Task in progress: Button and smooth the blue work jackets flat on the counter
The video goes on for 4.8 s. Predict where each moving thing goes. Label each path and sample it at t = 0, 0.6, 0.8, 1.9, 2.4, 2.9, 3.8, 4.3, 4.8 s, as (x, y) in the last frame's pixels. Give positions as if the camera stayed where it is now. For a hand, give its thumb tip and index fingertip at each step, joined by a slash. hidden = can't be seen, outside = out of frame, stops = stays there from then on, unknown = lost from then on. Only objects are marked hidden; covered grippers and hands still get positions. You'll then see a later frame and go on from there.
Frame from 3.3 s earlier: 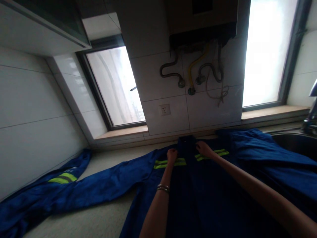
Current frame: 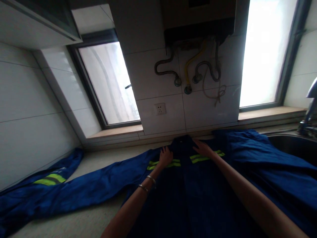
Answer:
blue work jacket with yellow stripes: (186, 188) (188, 197) (188, 199) (193, 216) (189, 209) (187, 196) (189, 191) stops
left hand: (172, 154)/(169, 148) (174, 163)/(171, 159) (173, 163)/(171, 160) (156, 183)/(155, 172) stops
right hand: (195, 148)/(193, 141) (197, 146)/(194, 140) (200, 155)/(199, 148) (206, 169)/(206, 160) (200, 156)/(200, 155) unknown

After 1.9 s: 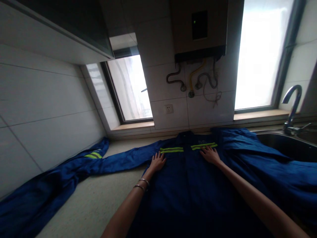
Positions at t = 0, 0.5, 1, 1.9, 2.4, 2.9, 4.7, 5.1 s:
blue work jacket with yellow stripes: (190, 180) (188, 177) (187, 168) (188, 168) (189, 171) (187, 169) (187, 171) (188, 175)
right hand: (201, 152)/(202, 147) (198, 144)/(198, 144) unknown

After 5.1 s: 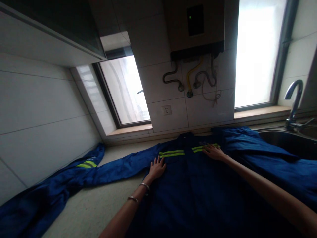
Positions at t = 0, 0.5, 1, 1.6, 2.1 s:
blue work jacket with yellow stripes: (191, 181) (190, 179) (189, 175) stops
left hand: (166, 164)/(164, 158) (166, 158)/(164, 153) (173, 149)/(174, 146) (177, 149)/(179, 149) (174, 149)/(176, 145)
right hand: (204, 151)/(204, 146) (204, 152)/(204, 147) (197, 141)/(198, 140) (198, 143)/(197, 141) (194, 140)/(194, 137)

